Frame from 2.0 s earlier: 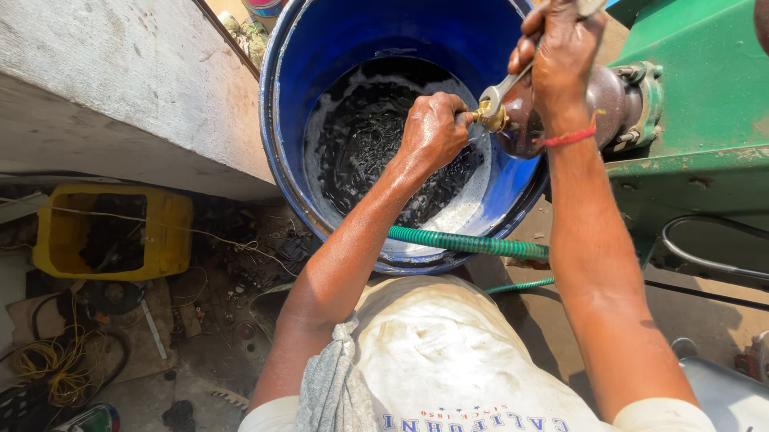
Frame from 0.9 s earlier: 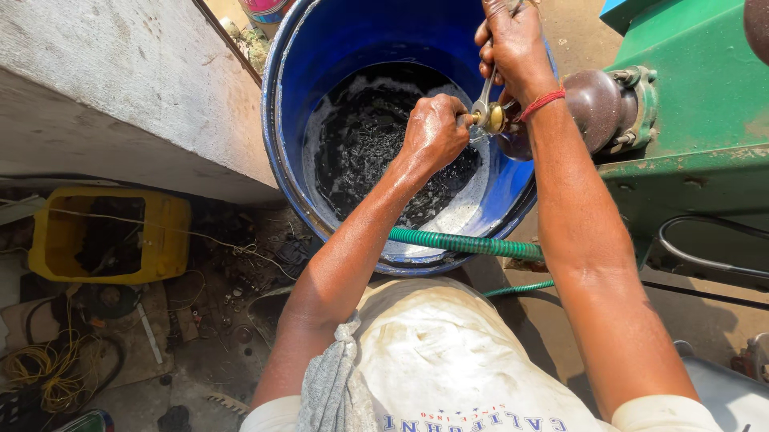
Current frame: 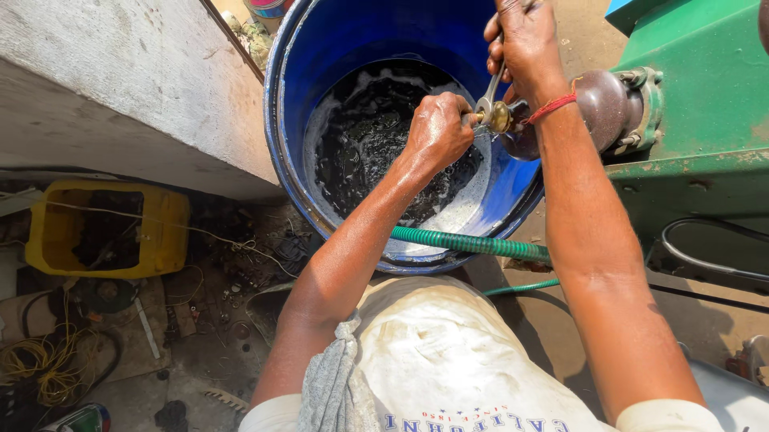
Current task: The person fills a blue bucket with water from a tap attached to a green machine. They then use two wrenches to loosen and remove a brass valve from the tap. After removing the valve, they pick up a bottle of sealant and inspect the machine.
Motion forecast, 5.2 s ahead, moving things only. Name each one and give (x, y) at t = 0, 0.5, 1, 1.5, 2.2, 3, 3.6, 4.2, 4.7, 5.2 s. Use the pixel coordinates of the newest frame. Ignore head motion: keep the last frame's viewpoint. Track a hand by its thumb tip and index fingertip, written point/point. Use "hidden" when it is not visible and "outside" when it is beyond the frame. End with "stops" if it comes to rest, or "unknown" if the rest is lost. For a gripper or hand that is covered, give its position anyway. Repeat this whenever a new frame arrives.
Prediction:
silver double open-ended wrench: (506, 53) (554, 71) (529, 111) (632, 138) (615, 200) (611, 207) (612, 211) (612, 213) stops
right hand: outside/(497, 29) (564, 10)/(536, 38) (546, 61)/(523, 91) (693, 124)/(641, 129) (670, 188)/(627, 189) (663, 196)/(620, 198) (665, 201)/(621, 202) (663, 204)/(622, 205) stops

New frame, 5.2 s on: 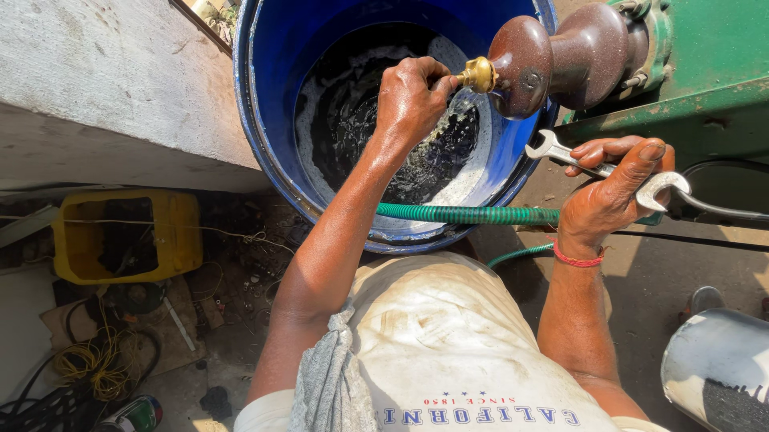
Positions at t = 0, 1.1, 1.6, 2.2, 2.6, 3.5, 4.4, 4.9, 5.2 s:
silver double open-ended wrench: (604, 169) (602, 168) (602, 167) (602, 167) (601, 170) (603, 170) (473, 9) (472, 128) (549, 12)
right hand: (657, 150)/(616, 157) (656, 149)/(614, 156) (656, 151)/(612, 158) (655, 152)/(612, 159) (654, 151)/(612, 159) (656, 152)/(615, 159) outside (459, 139)/(464, 132) outside

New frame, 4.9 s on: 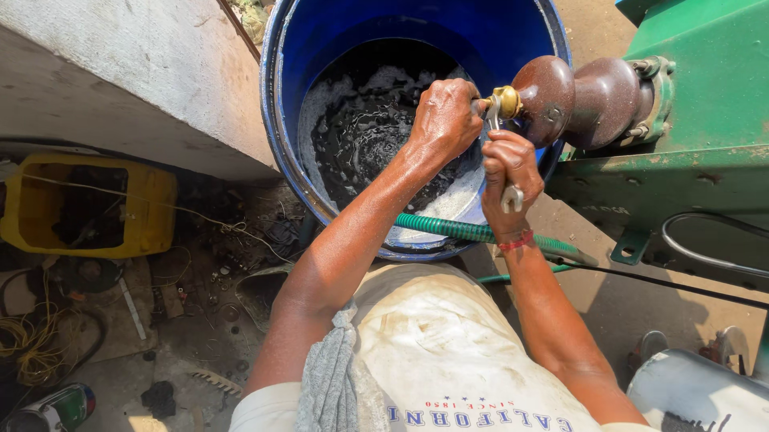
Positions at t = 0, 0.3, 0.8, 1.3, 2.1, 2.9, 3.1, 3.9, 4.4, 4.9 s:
silver double open-ended wrench: (501, 154) (587, 61) (533, 64) (544, 45) (549, 52) (571, 64) (515, 49) (515, 49) (573, 107) (495, 46)
right hand: (489, 162)/(490, 156) (630, 2)/(585, 31) (541, 10)/(516, 46) outside/(554, 16) outside/(545, 40) (608, 14)/(565, 47) outside/(504, 18) outside/(506, 18) (611, 64)/(570, 80) outside/(488, 33)

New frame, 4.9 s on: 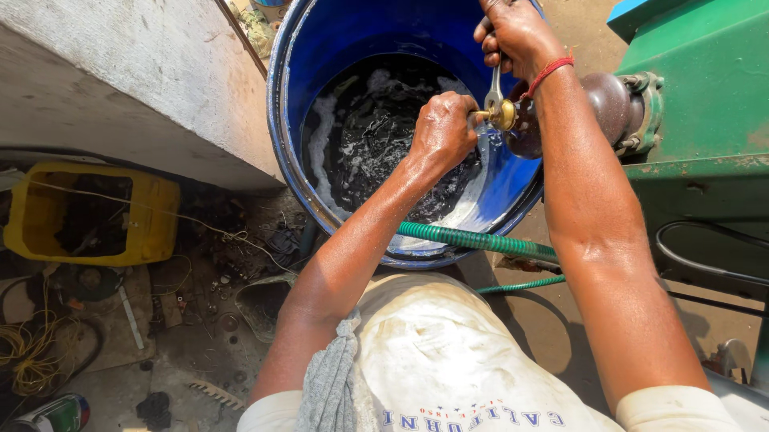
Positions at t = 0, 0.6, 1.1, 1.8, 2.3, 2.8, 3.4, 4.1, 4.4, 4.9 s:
silver double open-ended wrench: (496, 54) (521, 141) (514, 51) (574, 74) (532, 134) (512, 59) (592, 151) (620, 185) (617, 192) (636, 234)
brass valve fitting with nut: (500, 115) (500, 110) (499, 113) (500, 110) (503, 114) (505, 116) (504, 116) (504, 113) (502, 107) (519, 109)
left hand: (480, 119)/(472, 115) (481, 111)/(474, 111) (480, 114)/(475, 109) (479, 114)/(471, 114) (482, 114)/(474, 113) (481, 116)/(473, 115) (482, 114)/(473, 113) (501, 98)/(494, 106) (494, 82)/(484, 126) (525, 85)/(506, 129)
right hand: outside/(489, 42) (531, 123)/(508, 134) outside/(507, 28) (625, 32)/(569, 70) (547, 115)/(519, 127) outside/(504, 28) (634, 138)/(597, 140) (680, 180)/(635, 173) (673, 184)/(626, 179) (686, 234)/(638, 225)

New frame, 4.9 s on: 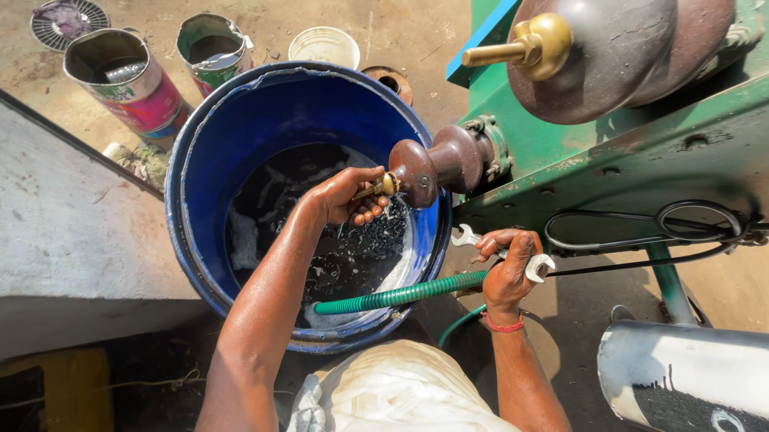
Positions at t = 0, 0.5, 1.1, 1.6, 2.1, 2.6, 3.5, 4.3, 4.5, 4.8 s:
silver double open-ended wrench: (501, 252) (493, 260) (368, 148) (373, 175) (365, 149) (378, 237) (373, 237) (359, 153) (358, 162) (383, 237)
brass valve fitting with nut: (384, 185) (397, 184) (375, 191) (370, 194) (374, 194) stops
left hand: (381, 167)/(382, 204) (390, 170)/(387, 202) (361, 201)/(356, 198) (359, 198)/(352, 200) (358, 201)/(354, 201) (360, 199)/(353, 202) (358, 199)/(354, 197) (359, 203)/(353, 203) stops
right hand: (529, 240)/(501, 243) (518, 238)/(493, 245) (356, 98)/(352, 129) (359, 145)/(356, 167) (352, 106)/(355, 138) (364, 239)/(369, 237) (362, 240)/(365, 238) (338, 122)/(342, 140) (341, 126)/(345, 148) (395, 240)/(385, 242)

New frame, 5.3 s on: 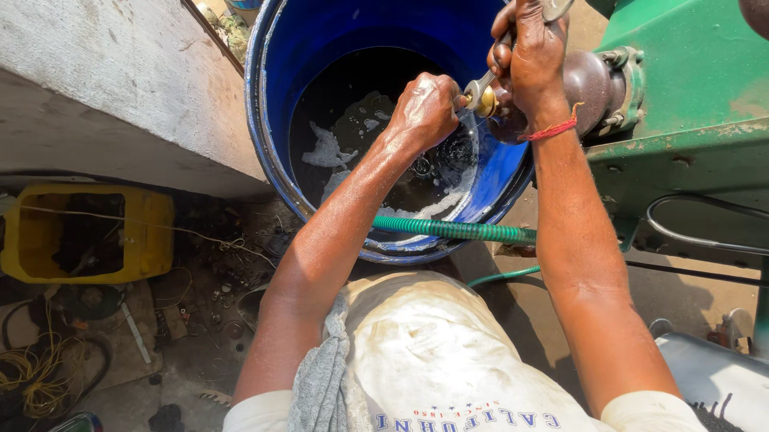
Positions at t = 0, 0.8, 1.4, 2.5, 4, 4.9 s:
silver double open-ended wrench: (512, 50) (538, 53) (490, 135) (491, 37) (518, 43) (487, 36)
right hand: outside/(506, 38) (572, 3)/(534, 38) (505, 153)/(491, 151) outside/(483, 17) outside/(515, 30) outside/(481, 9)

